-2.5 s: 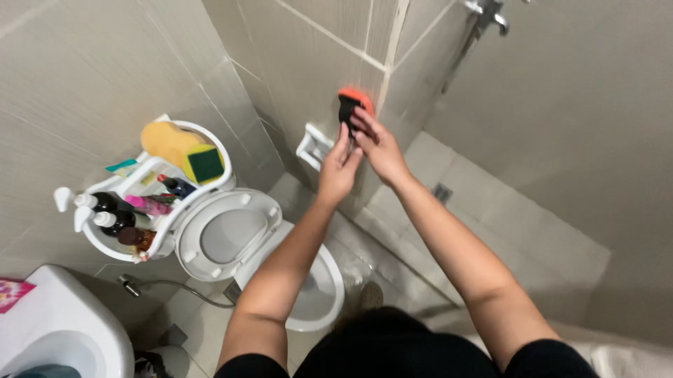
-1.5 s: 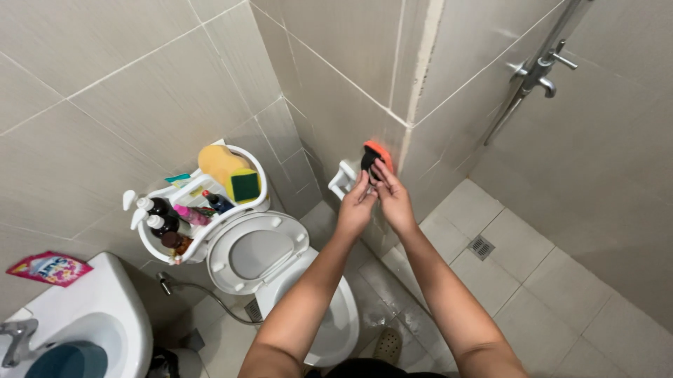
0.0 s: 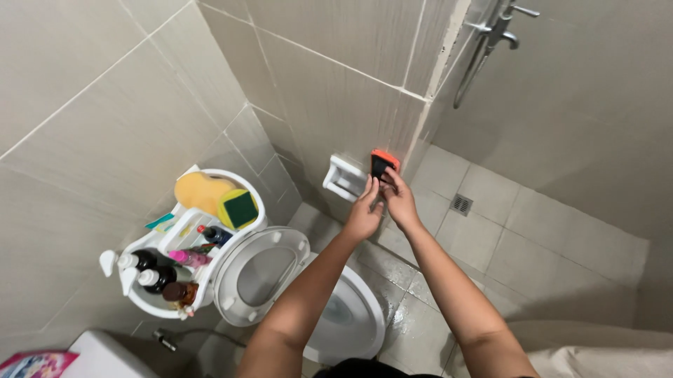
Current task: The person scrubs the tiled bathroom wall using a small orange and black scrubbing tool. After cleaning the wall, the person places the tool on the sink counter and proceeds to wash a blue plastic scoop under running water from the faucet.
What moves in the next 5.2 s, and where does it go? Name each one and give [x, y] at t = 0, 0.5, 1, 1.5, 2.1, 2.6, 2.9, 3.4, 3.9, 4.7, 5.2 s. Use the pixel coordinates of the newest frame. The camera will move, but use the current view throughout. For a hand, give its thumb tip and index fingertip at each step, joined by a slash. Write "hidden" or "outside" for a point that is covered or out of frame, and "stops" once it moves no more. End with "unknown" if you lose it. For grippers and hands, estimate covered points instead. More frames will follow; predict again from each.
orange and black scrubbing pad: [384, 165] [353, 139] [347, 81] [344, 108] [339, 132] [311, 78] [318, 61] [312, 87] [285, 72] [289, 50] [231, 16]
left hand: [381, 205]/[378, 177] [357, 180]/[345, 151] [345, 140]/[339, 100] [339, 160]/[340, 126] [332, 176]/[333, 146] [312, 125]/[301, 92] [320, 112]/[311, 76] [312, 132]/[303, 101] [289, 119]/[278, 84] [288, 101]/[281, 65] [241, 70]/[226, 33]
right hand: [387, 187]/[386, 166] [353, 155]/[352, 140] [348, 113]/[358, 86] [345, 135]/[345, 107] [342, 156]/[342, 133] [317, 105]/[313, 79] [321, 92]/[323, 64] [316, 113]/[315, 89] [292, 95]/[286, 73] [301, 84]/[296, 52] [244, 46]/[234, 18]

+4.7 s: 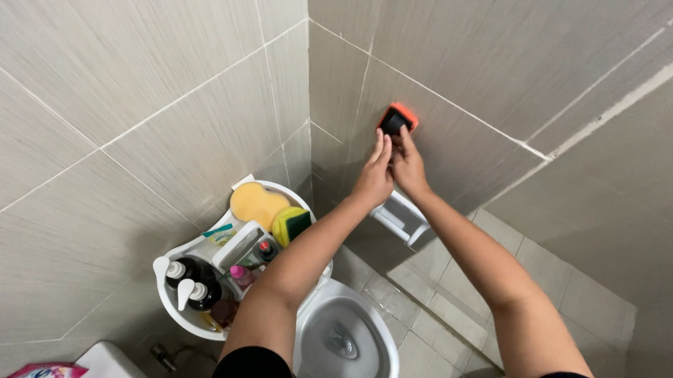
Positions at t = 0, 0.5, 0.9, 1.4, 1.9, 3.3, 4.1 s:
orange and black scrubbing pad: [396, 121] [338, 76] [309, 38] [327, 54] [334, 102] [374, 137] [334, 225]
left hand: [385, 172]/[388, 136] [335, 128]/[329, 91] [310, 88]/[300, 50] [327, 105]/[318, 67] [335, 145]/[328, 116] [375, 178]/[368, 150] [326, 260]/[314, 236]
right hand: [396, 153]/[400, 123] [342, 105]/[339, 78] [311, 67]/[312, 41] [331, 87]/[329, 54] [340, 129]/[334, 102] [369, 162]/[375, 137] [329, 258]/[333, 226]

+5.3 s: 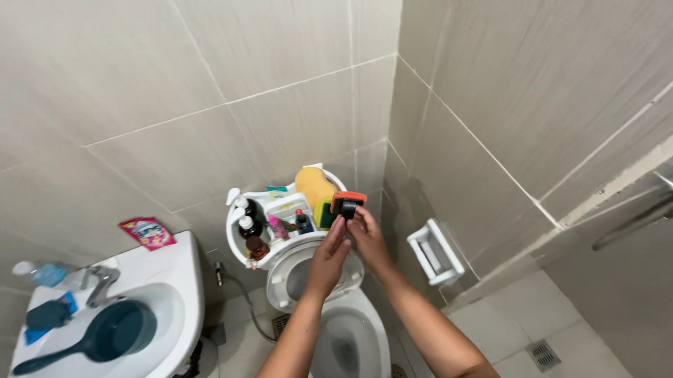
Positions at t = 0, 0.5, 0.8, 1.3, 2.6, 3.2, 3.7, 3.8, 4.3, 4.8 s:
orange and black scrubbing pad: [348, 206] [321, 203] [318, 203] [327, 161] [305, 67] [318, 65] [347, 107] [350, 114] [338, 122] [326, 54]
left hand: [350, 242]/[342, 219] [315, 241]/[308, 216] [307, 239]/[303, 216] [324, 194]/[317, 174] [321, 109]/[312, 82] [329, 109]/[326, 78] [350, 142]/[353, 119] [353, 146]/[356, 125] [345, 144]/[342, 130] [339, 92]/[332, 69]
right hand: [348, 221]/[353, 206] [325, 222]/[330, 205] [322, 219]/[327, 202] [330, 178]/[332, 162] [309, 77]/[306, 72] [324, 74]/[324, 69] [350, 115]/[351, 113] [354, 121]/[355, 120] [342, 130]/[341, 127] [329, 60]/[324, 54]

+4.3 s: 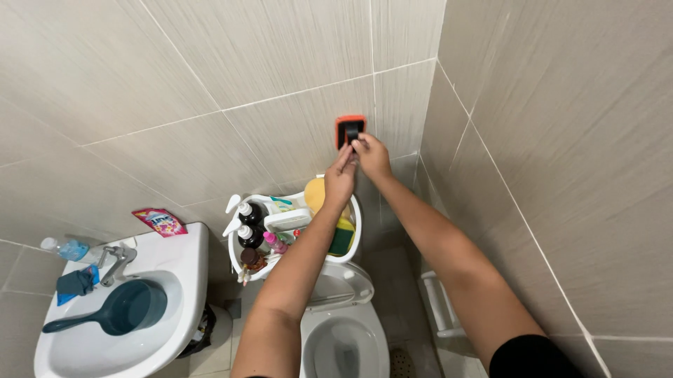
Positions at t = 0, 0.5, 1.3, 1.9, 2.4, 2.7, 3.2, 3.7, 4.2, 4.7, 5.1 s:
orange and black scrubbing pad: [350, 132] [326, 61] [384, 60] [409, 122] [365, 117] [314, 100] [250, 61] [273, 72] [305, 114] [308, 141] [264, 124]
left hand: [353, 163]/[352, 145] [341, 112]/[332, 83] [383, 120]/[391, 83] [406, 157]/[411, 139] [360, 150]/[362, 131] [314, 136]/[309, 116] [258, 109]/[249, 75] [285, 131]/[279, 98] [308, 167]/[311, 139] [308, 178]/[311, 156] [261, 167]/[259, 143]
right hand: [356, 140]/[356, 135] [331, 69]/[326, 61] [395, 71]/[395, 68] [417, 132]/[419, 132] [373, 125]/[374, 120] [318, 107]/[320, 107] [258, 66]/[265, 76] [285, 82]/[285, 80] [315, 125]/[313, 125] [315, 149]/[317, 148] [273, 134]/[275, 131]

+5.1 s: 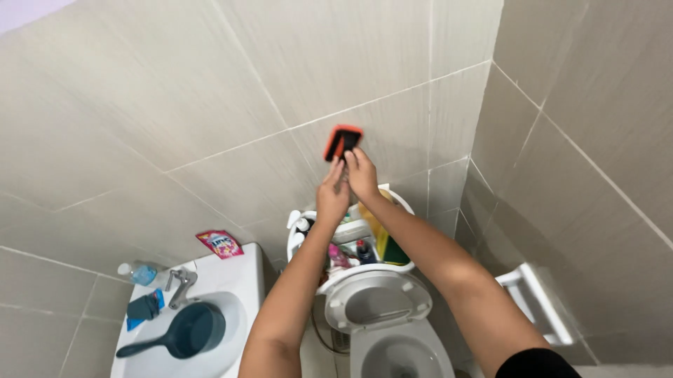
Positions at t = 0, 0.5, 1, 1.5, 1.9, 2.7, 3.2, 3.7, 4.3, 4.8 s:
orange and black scrubbing pad: [343, 143] [318, 58] [359, 83] [362, 143] [360, 164] [306, 115] [295, 116] [316, 166] [282, 164] [227, 102]
left hand: [345, 182]/[343, 160] [325, 117]/[322, 81] [364, 145]/[364, 110] [364, 190]/[365, 163] [359, 200]/[361, 183] [296, 163]/[303, 140] [285, 150]/[298, 134] [305, 190]/[318, 182] [264, 194]/[276, 183] [223, 145]/[227, 120]
right hand: [348, 153]/[347, 151] [334, 68]/[326, 72] [373, 92]/[366, 96] [370, 153]/[366, 155] [367, 172]/[365, 174] [320, 122]/[323, 121] [306, 124]/[305, 123] [328, 174]/[326, 173] [291, 169]/[291, 165] [244, 102]/[245, 98]

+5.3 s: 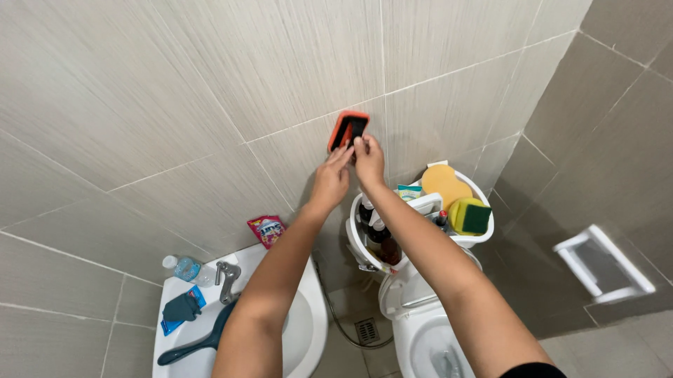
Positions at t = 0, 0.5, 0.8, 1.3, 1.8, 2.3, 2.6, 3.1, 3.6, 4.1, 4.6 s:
orange and black scrubbing pad: [348, 131] [334, 186] [319, 187] [265, 114] [271, 120] [288, 174] [297, 201] [226, 173] [185, 120] [233, 166] [245, 212]
left hand: [344, 167]/[356, 146] [329, 218]/[336, 203] [310, 219]/[319, 205] [267, 157]/[266, 133] [275, 162]/[272, 135] [292, 209]/[288, 190] [295, 226]/[296, 216] [230, 213]/[219, 193] [214, 182]/[188, 144] [245, 222]/[237, 188] [251, 262]/[248, 233]
right hand: [358, 139]/[357, 138] [343, 190]/[345, 187] [331, 192]/[329, 187] [275, 113]/[278, 106] [281, 124]/[284, 119] [295, 181]/[296, 179] [303, 206]/[304, 205] [234, 176]/[245, 169] [196, 122]/[197, 119] [242, 174]/[244, 171] [254, 220]/[252, 222]

